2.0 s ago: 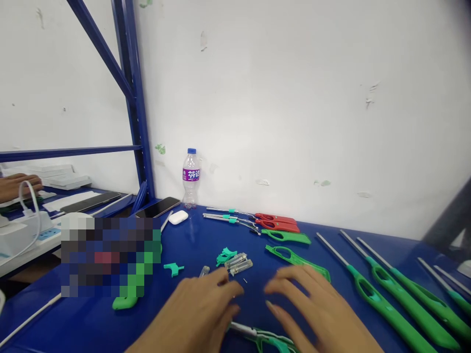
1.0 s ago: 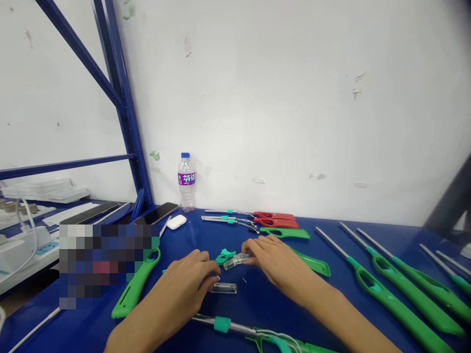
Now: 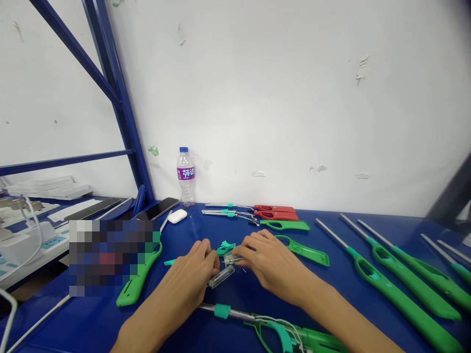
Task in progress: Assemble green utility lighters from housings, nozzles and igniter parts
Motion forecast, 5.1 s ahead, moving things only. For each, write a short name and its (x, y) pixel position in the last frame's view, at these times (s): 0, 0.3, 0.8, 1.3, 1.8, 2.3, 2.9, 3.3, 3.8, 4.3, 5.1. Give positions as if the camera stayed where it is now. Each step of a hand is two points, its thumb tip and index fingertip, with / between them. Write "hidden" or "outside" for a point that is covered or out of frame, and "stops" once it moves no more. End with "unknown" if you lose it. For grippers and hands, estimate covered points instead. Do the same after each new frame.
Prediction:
clear fuel tank: (233, 260) (233, 259) (233, 253) (231, 255) (229, 264) (231, 269) (232, 273) (231, 275) (236, 272) (234, 278) (234, 283)
left hand: (205, 264)/(213, 271) (211, 249)/(214, 257) (223, 245)/(222, 255) (226, 245)/(222, 255) (221, 244)/(219, 251) (224, 246)/(222, 251) (219, 244)/(218, 249) (219, 245)/(217, 250) (221, 246)/(222, 253) (217, 251)/(230, 265) (210, 259)/(231, 262)
right hand: (240, 259)/(233, 258) (234, 264)/(233, 259) (239, 258)/(230, 255) (245, 263)/(224, 261) (227, 260)/(219, 282) (227, 263)/(208, 280) (227, 266)/(207, 286) (229, 267)/(208, 290) (233, 267)/(226, 289) (231, 277)/(228, 293) (233, 284)/(221, 305)

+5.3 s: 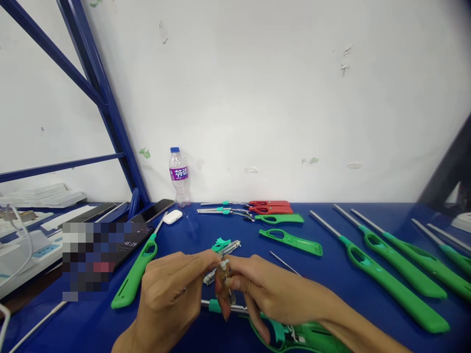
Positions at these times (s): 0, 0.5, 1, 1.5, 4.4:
clear fuel tank: (226, 280) (228, 284) (230, 274) (225, 265) (271, 245)
left hand: (203, 258)/(223, 262) (201, 262)/(219, 281) (205, 256)/(221, 258) (198, 258)/(212, 273) unknown
right hand: (227, 286)/(215, 300) (233, 296)/(224, 319) (225, 274)/(217, 298) (223, 266)/(220, 303) unknown

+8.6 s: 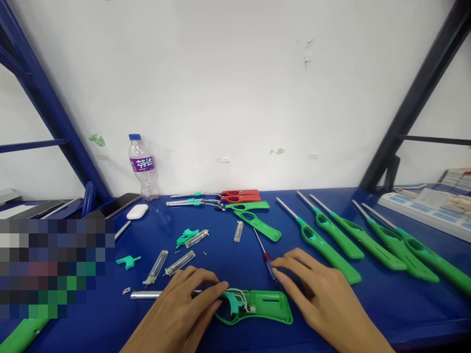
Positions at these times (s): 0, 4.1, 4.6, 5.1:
assembled green utility lighter: (52, 303) hidden outside (17, 336)

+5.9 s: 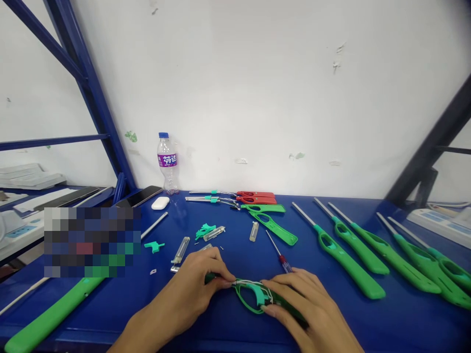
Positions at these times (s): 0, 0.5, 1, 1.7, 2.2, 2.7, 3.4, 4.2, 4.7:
clear fuel tank: (254, 231) (254, 231) (254, 231) (254, 231) (254, 231) (253, 234) (253, 236) (237, 229) (236, 232)
small metal valve lever: (153, 272) (153, 272) (153, 272) (153, 272) (153, 272) (153, 272) (153, 272) (152, 273) (162, 245)
left hand: (227, 278)/(237, 288) (228, 280)/(231, 295) (225, 282)/(227, 292) (240, 278)/(254, 291) (237, 276)/(251, 292) (231, 274)/(249, 280) (202, 242)/(210, 250) (139, 272)/(152, 268) (150, 262)/(151, 273)
right hand: (268, 303)/(259, 284) (267, 301)/(259, 287) (267, 302)/(259, 288) (272, 298)/(265, 295) (269, 302)/(264, 296) (250, 228)/(251, 233) (242, 239)/(246, 233) (242, 234)/(238, 226) (241, 237)/(239, 229)

